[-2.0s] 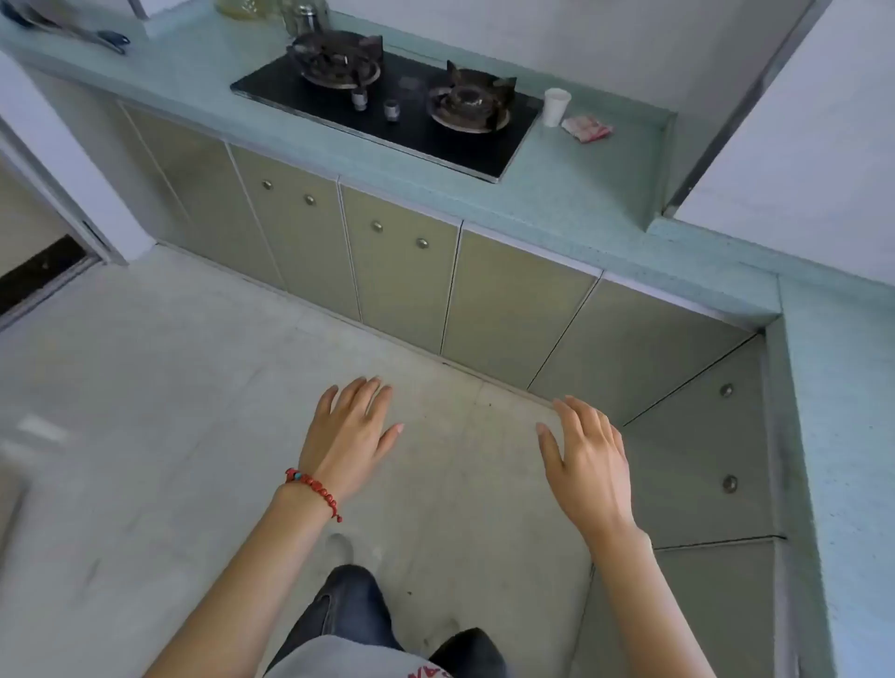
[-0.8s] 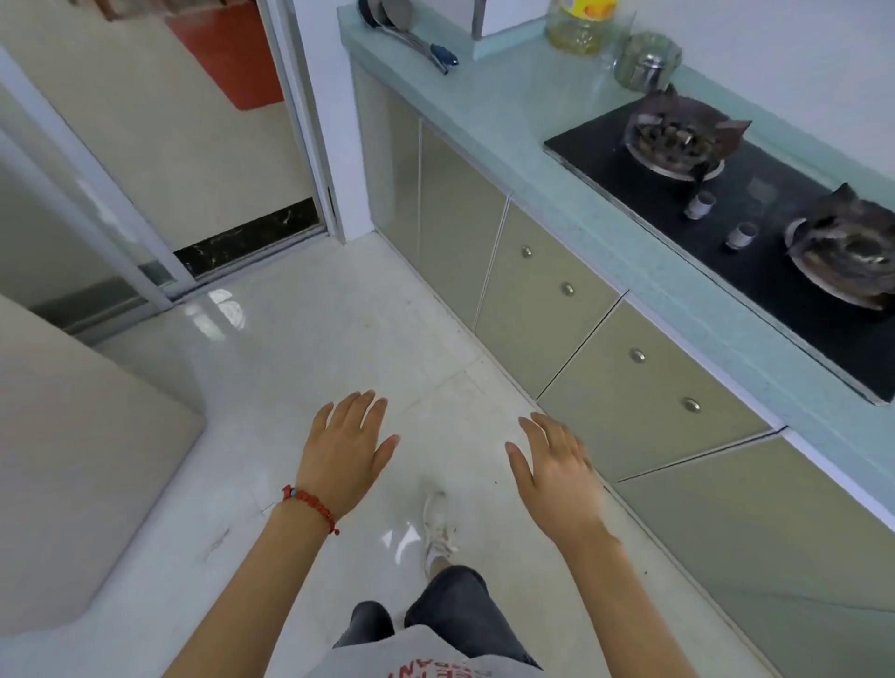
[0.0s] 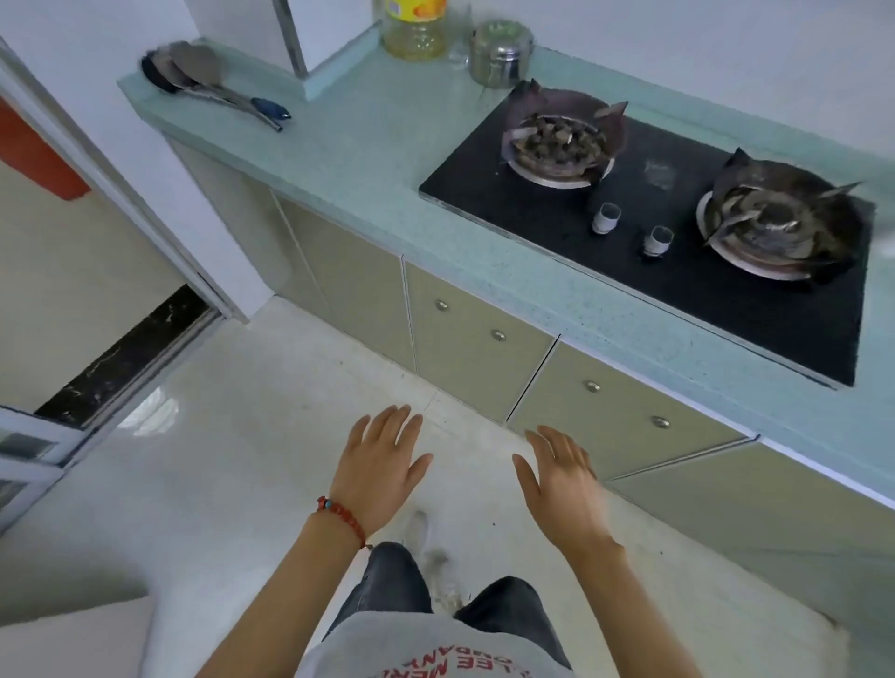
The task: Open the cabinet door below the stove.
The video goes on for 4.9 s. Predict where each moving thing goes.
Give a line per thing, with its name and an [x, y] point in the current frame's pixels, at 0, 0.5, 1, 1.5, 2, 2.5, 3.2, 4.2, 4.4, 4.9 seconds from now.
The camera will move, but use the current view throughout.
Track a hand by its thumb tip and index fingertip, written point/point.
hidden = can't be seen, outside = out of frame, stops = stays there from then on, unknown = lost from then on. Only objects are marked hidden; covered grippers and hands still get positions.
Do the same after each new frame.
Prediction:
left olive cabinet door with two vents: [468, 343] [468, 343] [468, 343] [468, 343] [460, 340] [452, 345] [438, 348] [409, 355] [402, 357] [397, 357]
right olive cabinet door with two vents: [620, 415] [620, 415] [620, 415] [620, 415] [617, 422] [628, 432] [629, 455] [638, 491] [643, 498] [652, 515]
left hand: [429, 440]/[412, 438] [498, 384]/[493, 369] [537, 350]/[533, 348] [550, 329]/[557, 323] [552, 334]/[557, 321] [528, 352]/[531, 354] [494, 385]/[490, 392] [410, 404]/[403, 405] [385, 403]/[379, 403] [355, 404]/[355, 405]
right hand: [517, 449]/[529, 453] [556, 416]/[567, 413] [591, 372]/[588, 372] [575, 350]/[577, 339] [571, 346]/[584, 340] [559, 377]/[566, 376] [560, 427]/[568, 442] [595, 528]/[599, 534] [606, 549]/[616, 552] [639, 605]/[646, 604]

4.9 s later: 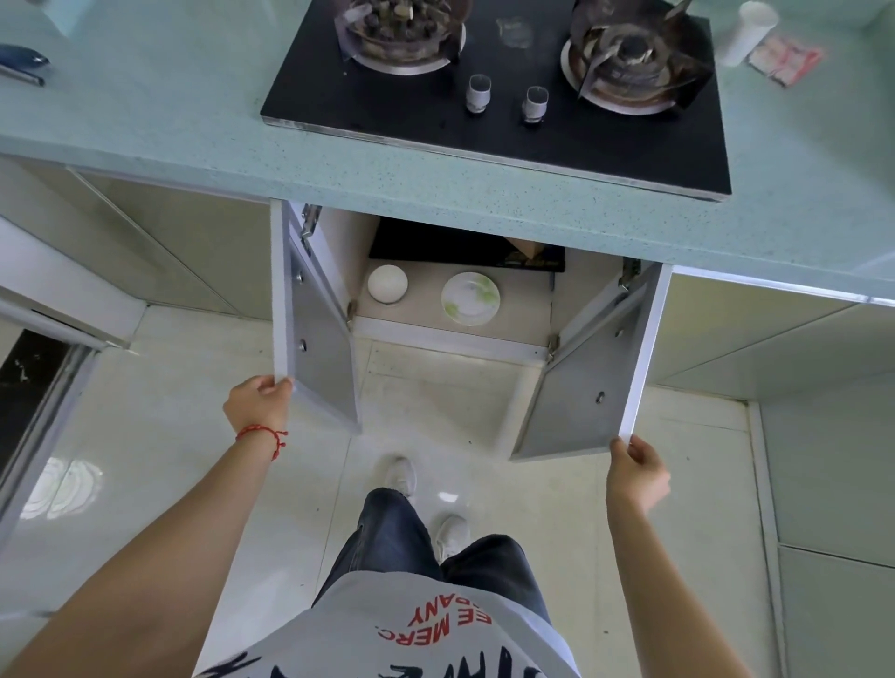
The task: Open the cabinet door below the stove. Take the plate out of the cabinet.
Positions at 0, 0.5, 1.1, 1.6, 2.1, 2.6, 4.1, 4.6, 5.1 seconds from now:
left olive cabinet door with two vents: [315, 322] [249, 350] stops
right olive cabinet door with two vents: [601, 370] [630, 376] stops
left hand: [286, 379]/[286, 381] [305, 398]/[304, 401] [407, 408]/[396, 380] [411, 324]/[404, 307] [433, 298]/[425, 286] [445, 315]/[438, 303] [448, 306]/[441, 296] [445, 315]/[439, 302] [446, 317]/[437, 307]
right hand: [618, 444]/[623, 441] [602, 457]/[608, 457] [501, 413]/[511, 388] [489, 338]/[503, 323] [495, 310]/[506, 304] [494, 323]/[503, 316] [492, 313]/[495, 307] [489, 320]/[494, 312] [489, 322]/[492, 318]

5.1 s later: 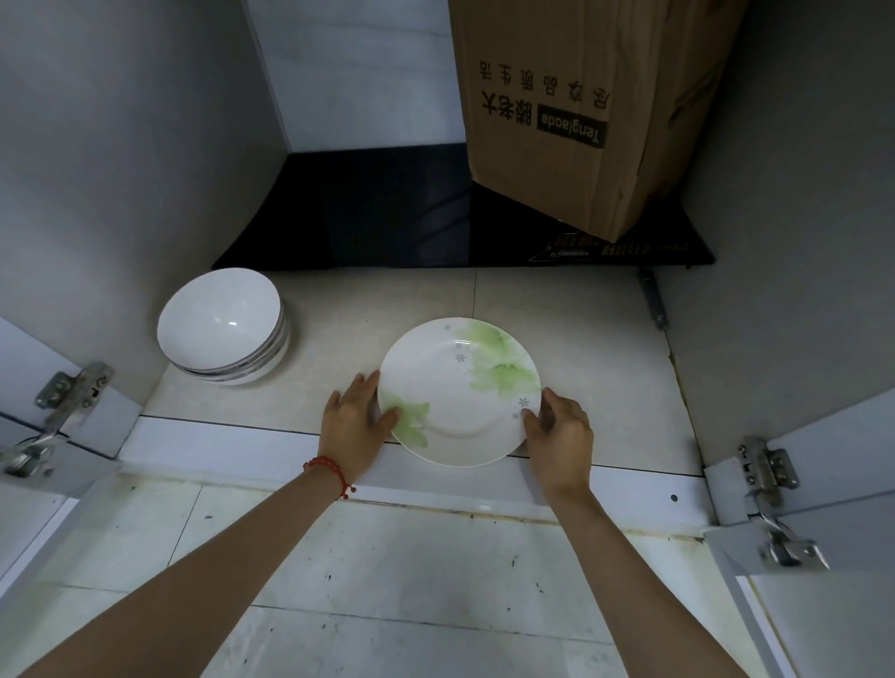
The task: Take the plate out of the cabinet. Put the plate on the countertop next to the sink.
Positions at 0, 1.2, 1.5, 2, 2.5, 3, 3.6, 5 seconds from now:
white plate with green floral pattern: [460, 391] [468, 397] [479, 413] [533, 450] hidden hidden hidden hidden
left hand: [401, 404]/[380, 378] [392, 402]/[398, 380] [400, 419]/[401, 395] [405, 459]/[413, 426] unknown
right hand: [526, 410]/[531, 400] [541, 405]/[546, 392] [563, 423]/[572, 405] [672, 473]/[679, 435] unknown

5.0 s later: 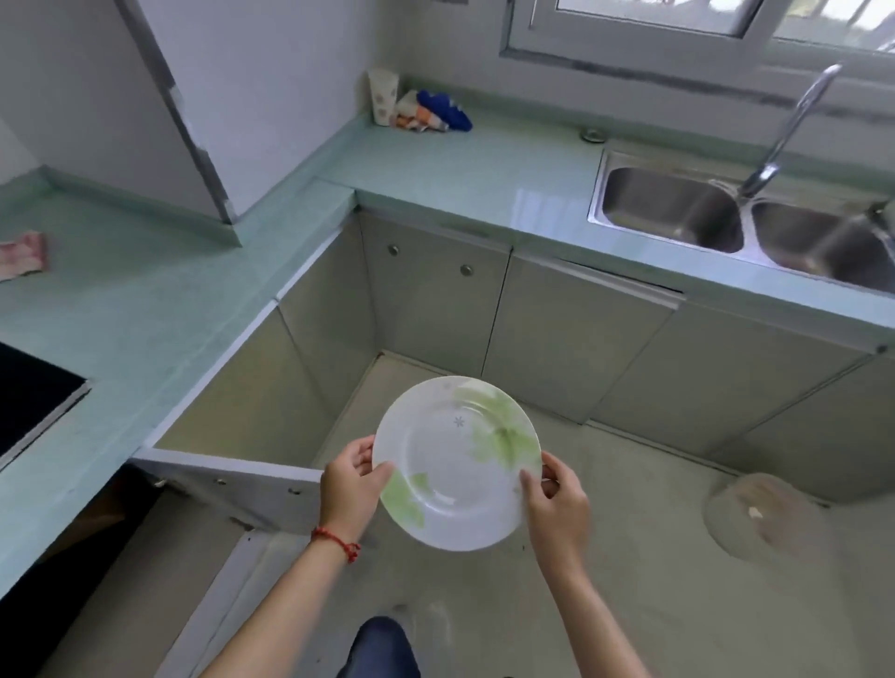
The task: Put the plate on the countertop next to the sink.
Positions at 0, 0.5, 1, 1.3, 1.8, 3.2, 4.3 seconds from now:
white plate with green floral pattern: [457, 463] [493, 381] [559, 305] [587, 271] [577, 218] [544, 182] [541, 171]
left hand: [390, 464]/[382, 438] [435, 374]/[436, 353] [509, 303]/[506, 289] [542, 268]/[535, 257] [539, 214]/[533, 207] [514, 177]/[508, 175] [512, 169]/[507, 168]
right hand: [525, 471]/[535, 451] [552, 398]/[561, 383] [610, 312]/[613, 301] [634, 277]/[637, 267] [617, 222]/[620, 217] [576, 185]/[579, 184] [572, 173]/[576, 172]

